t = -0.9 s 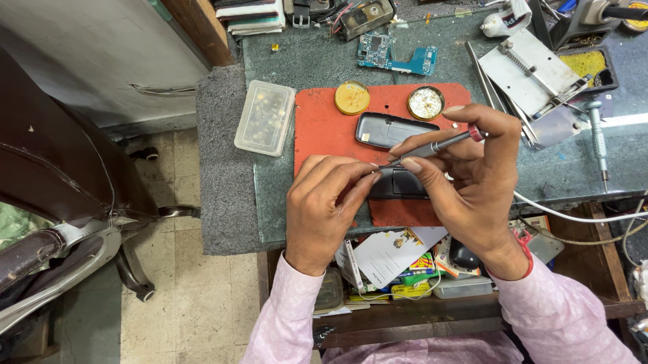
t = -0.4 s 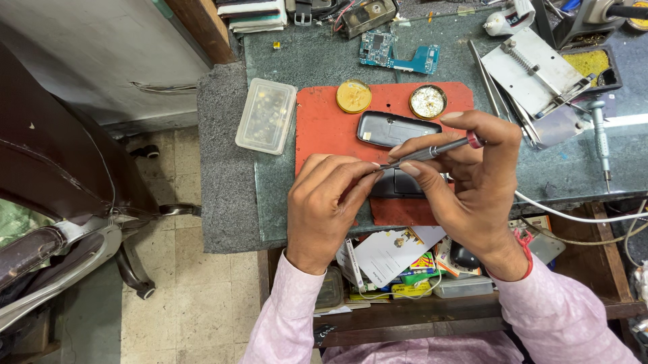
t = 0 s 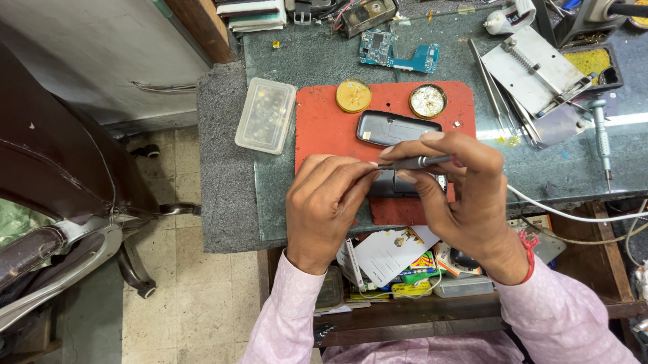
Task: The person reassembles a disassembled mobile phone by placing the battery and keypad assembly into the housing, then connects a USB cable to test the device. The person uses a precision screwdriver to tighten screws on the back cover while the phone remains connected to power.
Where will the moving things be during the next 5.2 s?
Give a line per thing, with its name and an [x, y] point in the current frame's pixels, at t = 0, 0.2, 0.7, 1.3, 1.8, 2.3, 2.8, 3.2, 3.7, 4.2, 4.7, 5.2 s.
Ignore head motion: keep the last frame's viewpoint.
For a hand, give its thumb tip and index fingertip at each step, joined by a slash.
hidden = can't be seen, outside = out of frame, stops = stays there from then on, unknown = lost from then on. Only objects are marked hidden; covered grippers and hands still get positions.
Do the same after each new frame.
precision screwdriver with red cap: [420, 162] [417, 163] [402, 142] [385, 145] [369, 147] hidden hidden hidden hidden hidden hidden hidden
black mobile phone body: [403, 184] [403, 184] [396, 179] [391, 181] [393, 180] [389, 180] [385, 183] [384, 186] stops
left hand: [372, 176]/[367, 166] [374, 177]/[369, 162] [384, 204]/[362, 162] [384, 203]/[362, 167] [384, 202]/[363, 163] [386, 203]/[362, 164] [386, 201]/[362, 159] [382, 202]/[360, 162] [388, 200]/[356, 159] [392, 199]/[358, 152] [388, 203]/[359, 146] [389, 203]/[362, 148]
right hand: [410, 170]/[434, 137] [408, 171]/[432, 136] [393, 155]/[403, 105] [378, 161]/[372, 109] [389, 148]/[358, 129] [390, 150]/[368, 131] [387, 170]/[352, 148] [377, 172]/[353, 151] [366, 179]/[342, 156] [368, 181]/[340, 158] [366, 179]/[341, 157] [377, 181]/[344, 166]

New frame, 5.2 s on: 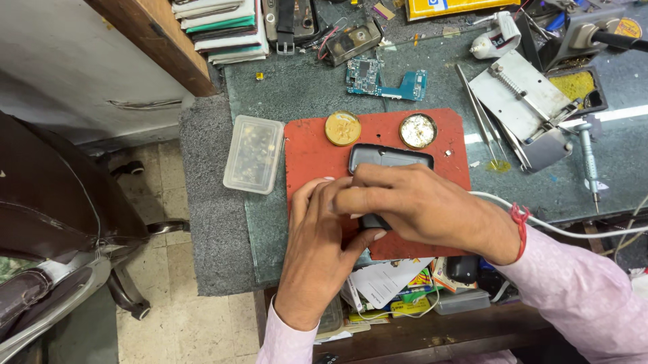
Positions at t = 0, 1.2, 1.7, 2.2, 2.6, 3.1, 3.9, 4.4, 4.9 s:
black mobile phone body: [374, 221] [401, 210] [401, 210] [401, 210] [401, 210] [376, 213] [398, 212] [406, 209] [406, 209]
black phone back cover: [391, 159] [391, 159] [391, 159] [397, 172] [382, 143] [383, 155] [330, 198] stops
white USB cable: [547, 226] [547, 226] [547, 226] [547, 226] [547, 226] [547, 226] [599, 264] [553, 287] [553, 287]
left hand: [384, 234]/[353, 181] [382, 234]/[367, 181] [363, 167]/[370, 133] [379, 175]/[393, 151] [365, 153]/[364, 137] [368, 174]/[360, 160] [399, 255]/[380, 228] [422, 252]/[399, 198] [419, 249]/[401, 199]
right hand: [371, 214]/[337, 206] [562, 212]/[579, 199] [589, 274]/[604, 271] [605, 292]/[620, 290] [486, 227]/[493, 216] [381, 209]/[387, 194] [466, 268]/[468, 251] [468, 250]/[460, 232] [431, 191]/[420, 180]

